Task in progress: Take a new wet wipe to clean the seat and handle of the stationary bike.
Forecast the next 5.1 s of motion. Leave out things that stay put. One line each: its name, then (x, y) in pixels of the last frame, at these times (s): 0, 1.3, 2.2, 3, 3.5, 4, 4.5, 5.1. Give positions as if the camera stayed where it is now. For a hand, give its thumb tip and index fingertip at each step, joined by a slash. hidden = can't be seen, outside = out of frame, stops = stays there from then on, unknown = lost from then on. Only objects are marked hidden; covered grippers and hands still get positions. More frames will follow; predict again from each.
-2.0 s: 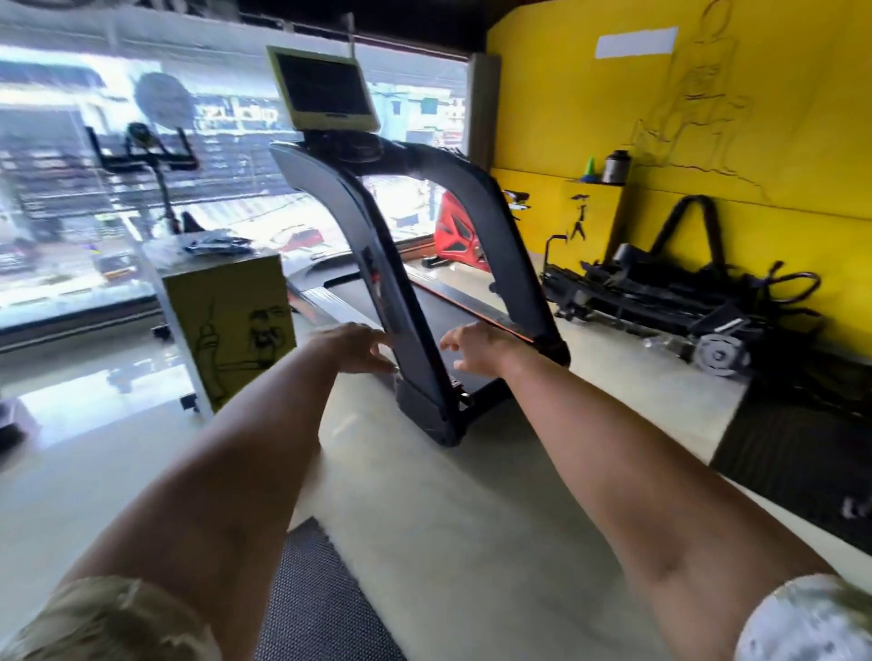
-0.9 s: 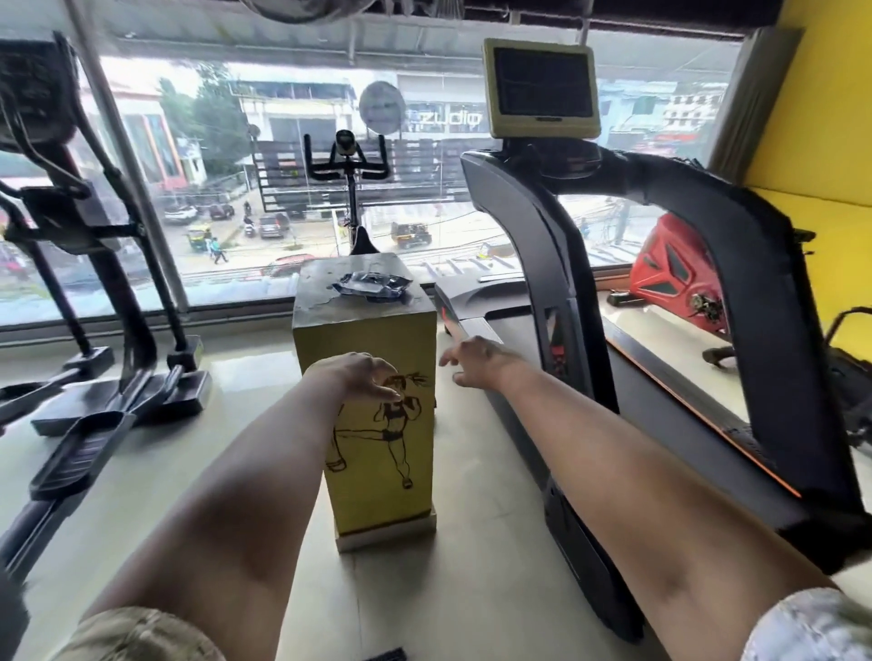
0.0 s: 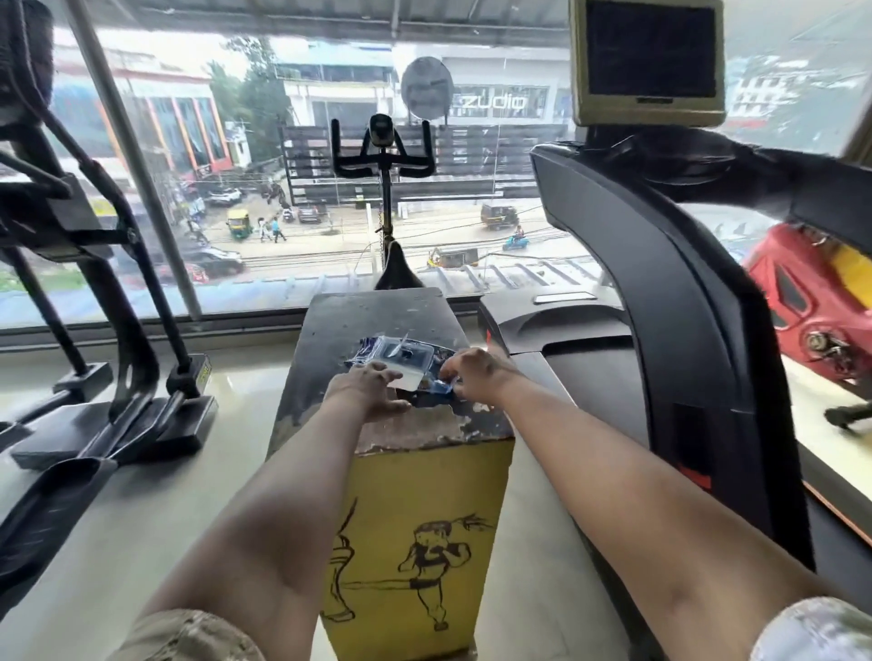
white wet wipe: hidden hidden (427, 306) (655, 373) outside hidden hidden hidden
left hand: (412, 405)/(401, 370) (402, 360)/(383, 330) (404, 354)/(387, 329) (599, 354)/(610, 335) outside unknown
right hand: (455, 379)/(442, 365) (409, 340)/(408, 340) (434, 286)/(436, 284) (690, 351)/(688, 350) outside unknown

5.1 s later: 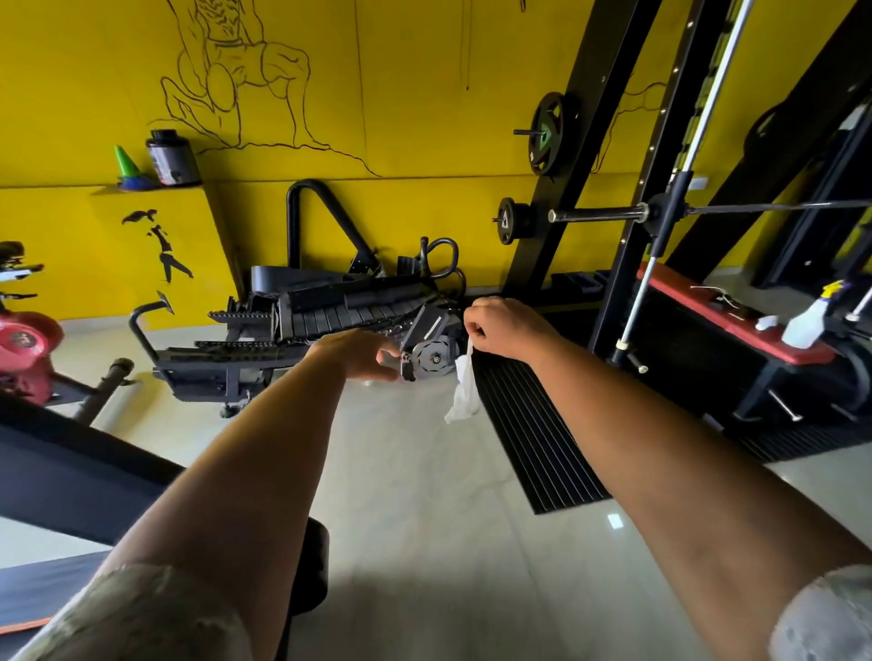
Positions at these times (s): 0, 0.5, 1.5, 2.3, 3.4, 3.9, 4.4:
white wet wipe: (465, 387) (446, 288) (279, 231) (179, 223) outside outside outside
left hand: (403, 373)/(402, 349) (389, 292)/(383, 281) (261, 239)/(252, 235) (157, 236)/(145, 235) outside outside outside
right hand: (477, 320)/(477, 326) (444, 252)/(442, 258) (275, 207)/(274, 208) (161, 204)/(157, 203) outside outside outside

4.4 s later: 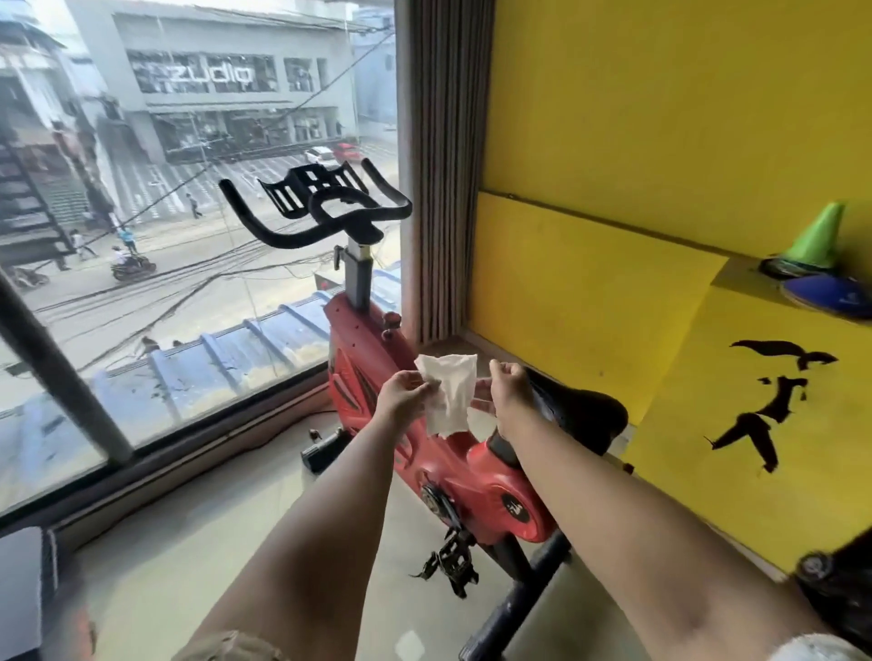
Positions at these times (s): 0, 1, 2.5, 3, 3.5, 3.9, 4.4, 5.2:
white wet wipe: (447, 391) (549, 358) (546, 322) (563, 331) (566, 361) (555, 383) (586, 390) (616, 398)
left hand: (440, 382)/(430, 383) (535, 355)/(540, 340) (557, 301)/(560, 305) (555, 321)/(562, 324) (529, 369)/(552, 366) (517, 382)/(538, 372) (530, 387)/(557, 381) (550, 405)/(588, 390)
right hand: (489, 359)/(485, 369) (563, 353)/(569, 334) (553, 319)/(557, 313) (567, 324)/(574, 320) (575, 358)/(567, 359) (561, 382)/(551, 389) (595, 384)/(593, 407) (633, 388)/(616, 398)

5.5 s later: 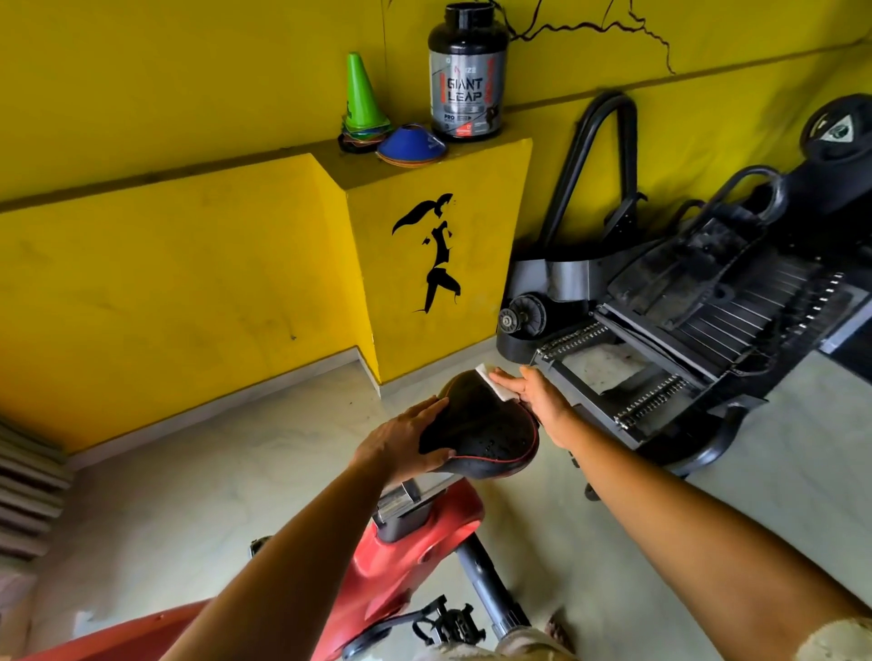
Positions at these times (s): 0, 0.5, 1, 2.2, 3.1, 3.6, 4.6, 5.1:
white wet wipe: (496, 383) (518, 396) (514, 392) (530, 416) (516, 468) (465, 471) (423, 465) (380, 479)
left hand: (452, 451)/(447, 394) (450, 450)/(445, 393) (449, 448)/(444, 394) (449, 449)/(444, 396) (447, 445)/(445, 393) (446, 443)/(445, 400) (439, 433)/(455, 400) (447, 408)/(455, 378)
right hand: (512, 364)/(485, 374) (519, 400)/(511, 421) (514, 385)/(507, 393) (527, 433)/(532, 401) (479, 457)/(521, 459) (428, 467)/(471, 464) (368, 477)/(427, 456) (344, 523)/(371, 481)

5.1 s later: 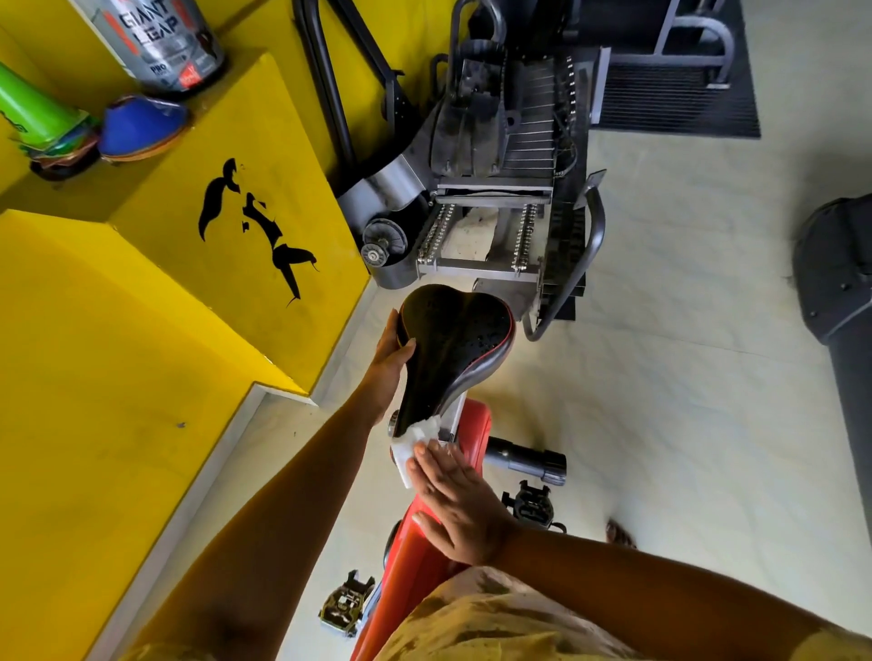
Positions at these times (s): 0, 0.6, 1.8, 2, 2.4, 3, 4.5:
white wet wipe: (416, 447) (408, 418) (459, 366) (484, 332) (491, 318) (476, 315) (473, 327)
left hand: (417, 344)/(399, 316) (417, 337)/(399, 308) (424, 346)/(401, 323) (446, 379)/(412, 335) (456, 415)/(410, 363) (440, 417)/(403, 367) (439, 413)/(394, 377)
right hand: (417, 509)/(411, 455) (431, 442)/(412, 407) (457, 408)/(459, 360) (484, 370)/(486, 332) (493, 346)/(489, 318) (482, 342)/(470, 325) (493, 366)/(464, 331)

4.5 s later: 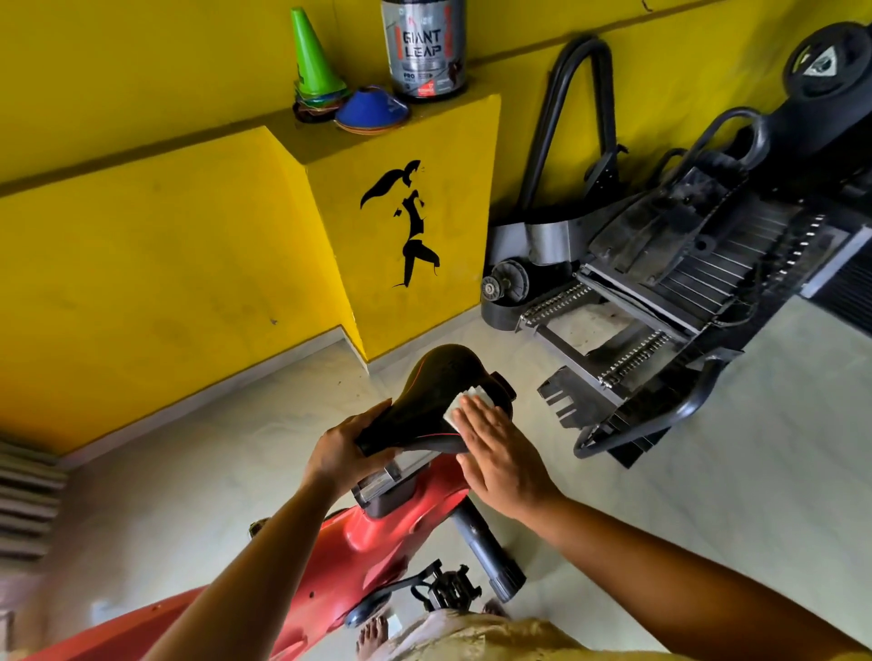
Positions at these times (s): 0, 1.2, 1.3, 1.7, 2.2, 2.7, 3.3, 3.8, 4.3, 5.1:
white wet wipe: (467, 406) (452, 354) (444, 348) (438, 358) (428, 363) (420, 375) (466, 372) (417, 411) (389, 438) (419, 363)
left hand: (395, 452)/(384, 399) (393, 450)/(385, 399) (393, 451)/(384, 400) (399, 450)/(378, 413) (396, 458)/(371, 423) stops
right hand: (459, 449)/(459, 404) (465, 372)/(447, 344) (447, 363)/(433, 340) (452, 374)/(429, 354) (442, 379)/(418, 360) (412, 420)/(399, 387) (461, 409)/(467, 376) (428, 401)/(411, 384) (403, 440)/(383, 412) (418, 369)/(420, 344)

